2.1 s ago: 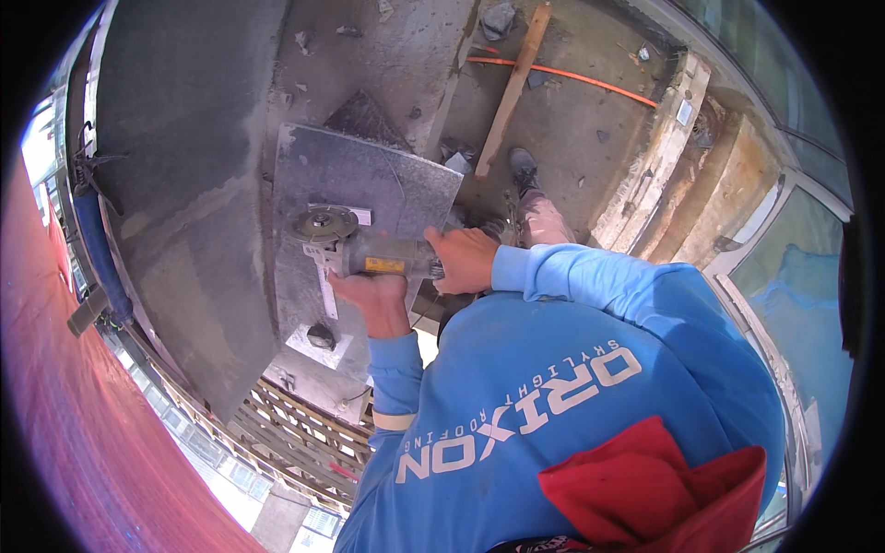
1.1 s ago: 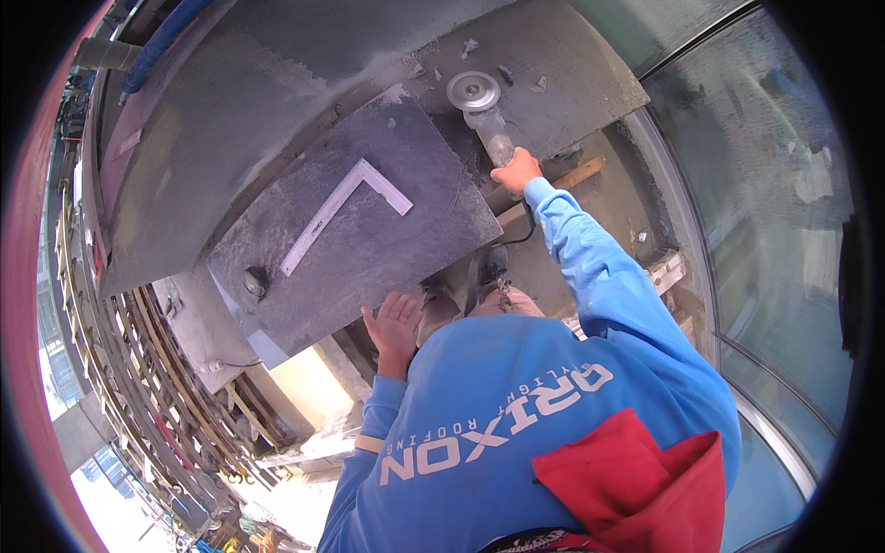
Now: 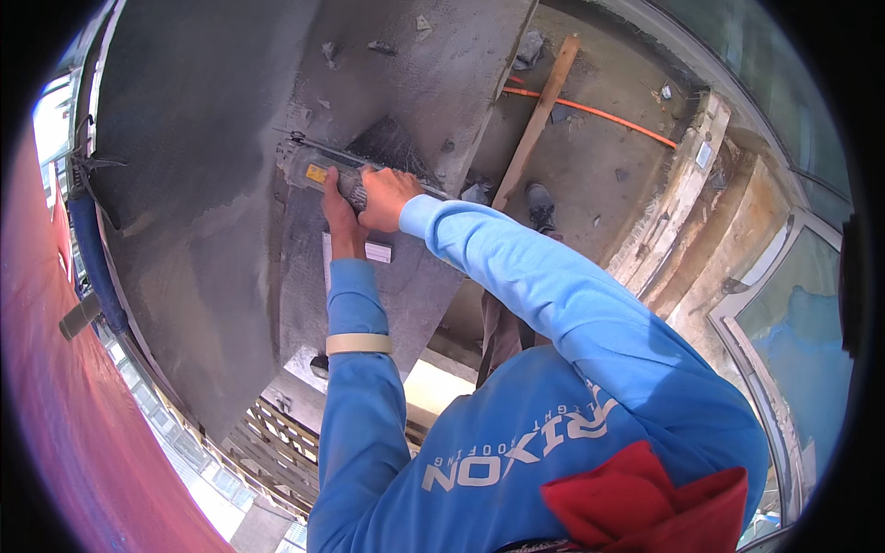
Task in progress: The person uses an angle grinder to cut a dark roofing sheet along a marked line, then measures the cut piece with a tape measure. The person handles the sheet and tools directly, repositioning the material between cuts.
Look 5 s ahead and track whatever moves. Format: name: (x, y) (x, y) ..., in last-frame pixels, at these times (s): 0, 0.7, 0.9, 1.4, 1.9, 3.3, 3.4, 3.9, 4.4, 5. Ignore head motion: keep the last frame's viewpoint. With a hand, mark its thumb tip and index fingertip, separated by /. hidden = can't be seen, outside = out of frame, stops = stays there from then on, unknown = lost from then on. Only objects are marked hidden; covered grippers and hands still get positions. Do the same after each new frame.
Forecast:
grey angle grinder: (329, 176) (321, 174) (321, 173) (323, 173) (334, 179) (402, 210) (405, 211) (432, 222) (447, 229) (460, 234)
left hand: (329, 170)/(350, 166) (318, 168)/(341, 164) (318, 169)/(341, 164) (319, 170)/(343, 162) (332, 176)/(355, 168) (406, 207)/(428, 200) (413, 208)/(435, 201) (441, 221)/(460, 213) (455, 227)/(474, 218) (470, 235)/(487, 228)
right hand: (371, 214)/(373, 175) (358, 210)/(357, 174) (359, 209)/(360, 178) (361, 209)/(362, 181) (378, 219)/(377, 191) (456, 258)/(454, 221) (460, 260)/(457, 220) (486, 276)/(485, 231) (501, 283)/(498, 235) (515, 290)/(514, 249)

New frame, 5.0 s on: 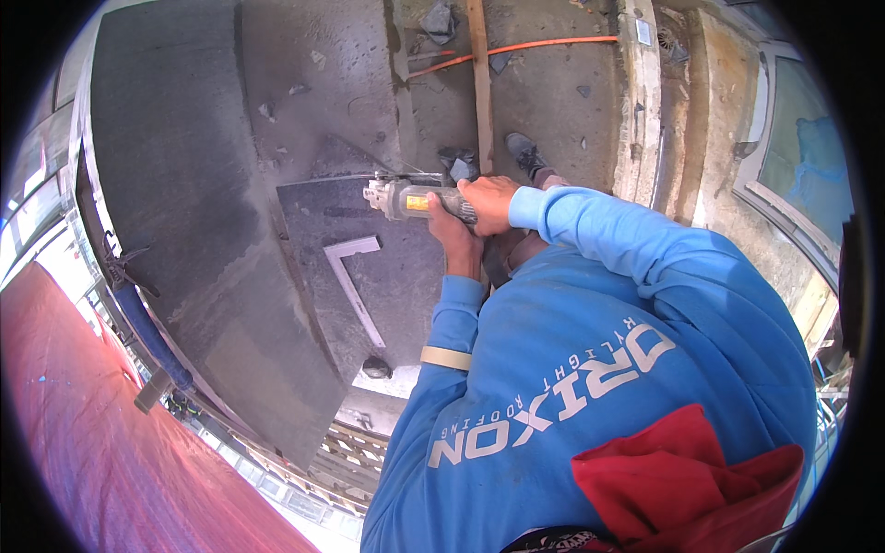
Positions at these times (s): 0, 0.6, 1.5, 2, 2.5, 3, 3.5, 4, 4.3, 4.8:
grey angle grinder: (418, 200) (405, 200) (422, 201) (427, 202) (433, 204) (436, 204) (440, 202) stops
left hand: (426, 198)/(445, 186) (409, 197)/(430, 182) (428, 196)/(449, 185) (433, 199)/(458, 183) (439, 201)/(463, 187) (443, 199)/(470, 183) (447, 199)/(475, 184) stops
right hand: (485, 226)/(470, 192) (471, 222)/(454, 191) (487, 226)/(472, 194) (495, 227)/(480, 197) (502, 228)/(487, 199) (506, 230)/(488, 197) (510, 231)/(493, 197) stops

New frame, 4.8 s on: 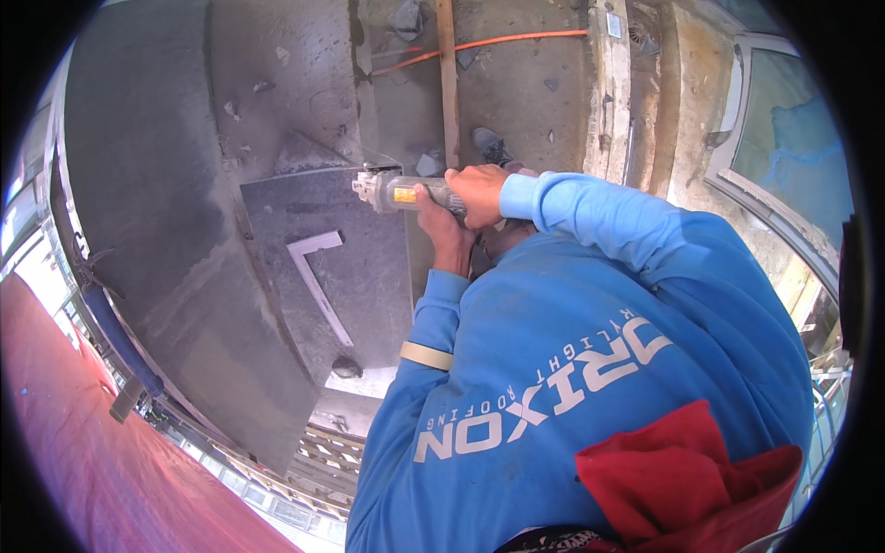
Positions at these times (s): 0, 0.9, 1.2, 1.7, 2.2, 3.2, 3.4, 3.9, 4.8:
grey angle grinder: (407, 192) (404, 192) (414, 193) (404, 195) (410, 193) (407, 194) (410, 195) (408, 197) (294, 206)
left hand: (412, 190)/(440, 174) (412, 190)/(439, 177) (419, 191)/(446, 179) (412, 192)/(440, 177) (415, 192)/(439, 182) (415, 194)/(442, 181) (421, 191)/(446, 183) (426, 190)/(448, 183) (315, 184)/(334, 175)
right hand: (476, 217)/(459, 186) (477, 219)/(461, 188) (484, 221)/(469, 188) (477, 219)/(460, 187) (479, 220)/(463, 189) (480, 223)/(465, 193) (483, 224)/(469, 192) (484, 221)/(473, 188) (360, 206)/(353, 174)

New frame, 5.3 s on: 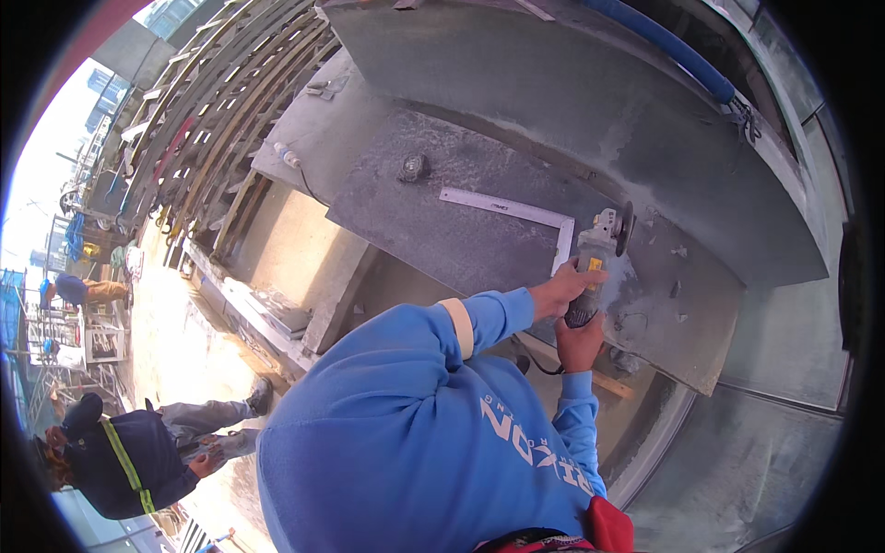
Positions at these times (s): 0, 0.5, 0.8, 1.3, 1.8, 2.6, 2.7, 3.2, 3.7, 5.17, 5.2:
grey angle grinder: (593, 263) (437, 250) (334, 177) (292, 118) (281, 120) (296, 122) (296, 122) hidden hidden hidden hidden
tape measure with green blade: (412, 169) (412, 169) (412, 169) (412, 169) (412, 169) (412, 169) (412, 169) (388, 229) (369, 284) (412, 284) (411, 284)
left hand: (602, 274)/(594, 265) (454, 252)/(477, 261) (349, 221)/(383, 224) (276, 394)/(286, 403) (310, 329)/(313, 322) (352, 279)/(356, 268) (384, 218)/(384, 189) (388, 196)/(380, 162) (385, 283)/(390, 277) (395, 218)/(393, 211) (386, 211)/(382, 203)
right hand: (559, 317)/(583, 312) (447, 322)/(446, 314) (347, 231)/(353, 226) (298, 136)/(306, 136) (293, 152)/(311, 136) (397, 358)/(405, 358) (411, 340)/(418, 337) (412, 262)/(415, 252) (388, 283)/(381, 266) (435, 284)/(437, 288) (436, 285)/(437, 289)

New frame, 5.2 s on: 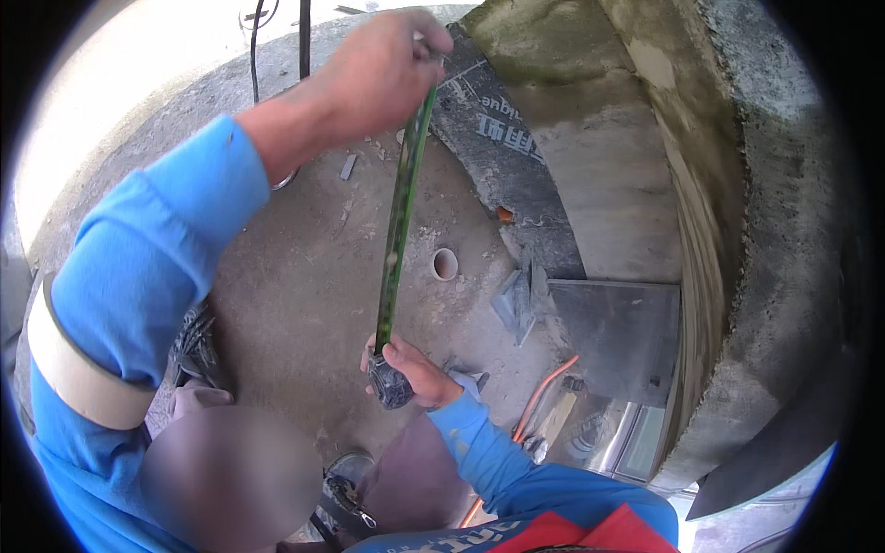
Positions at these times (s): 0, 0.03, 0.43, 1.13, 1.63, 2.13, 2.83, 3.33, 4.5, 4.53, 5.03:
tape measure with green blade: (390, 379) (388, 380) (408, 346) (371, 226) (364, 177) (380, 167) (404, 321) (495, 386) (327, 251) (317, 255) (321, 246)
left hand: (437, 100)/(437, 76) (436, 56)/(430, 27) (477, 41)/(464, 30) (371, 298)/(381, 265) (326, 261)/(332, 246) (270, 78)/(271, 91) (451, 109)/(430, 99) (398, 34)/(386, 36) (448, 29)/(442, 29) (450, 22)/(440, 21) (435, 6)/(423, 2)
right hand: (385, 348)/(368, 348) (380, 348)/(365, 347) (413, 329)/(402, 329) (386, 200)/(374, 197) (378, 150)/(370, 154) (390, 144)/(381, 147) (397, 283)/(387, 291) (469, 339)/(466, 326) (400, 261)/(392, 251) (391, 271)/(382, 259) (381, 235)/(373, 233)

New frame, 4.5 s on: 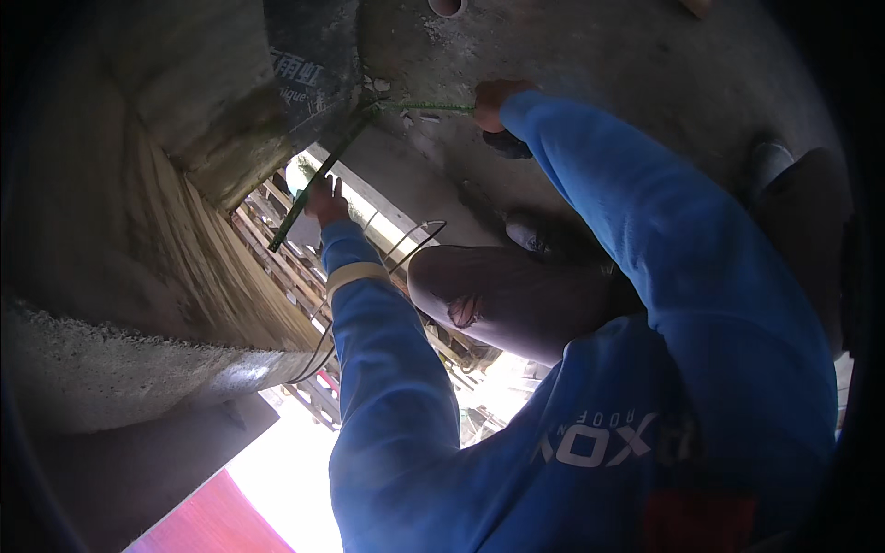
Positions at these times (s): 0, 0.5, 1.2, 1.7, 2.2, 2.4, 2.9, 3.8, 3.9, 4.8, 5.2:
tape measure with green blade: (505, 140) (510, 116) (502, 99) (479, 97) (484, 112) (491, 110) (490, 118) (486, 124) stops
left hand: (314, 179)/(318, 168) (316, 179)/(320, 174) (295, 155)/(286, 154) (285, 169)/(280, 170) (302, 155)/(306, 151) (305, 155)/(308, 153) (312, 153)/(304, 157) (313, 150)/(307, 152) stops
right hand: (474, 106)/(478, 97) (466, 87)/(474, 82) (464, 80)/(479, 76) (449, 85)/(458, 80) (443, 96)/(456, 92) (447, 95)/(462, 91) (443, 101)/(458, 97) (441, 106)/(457, 103) stops

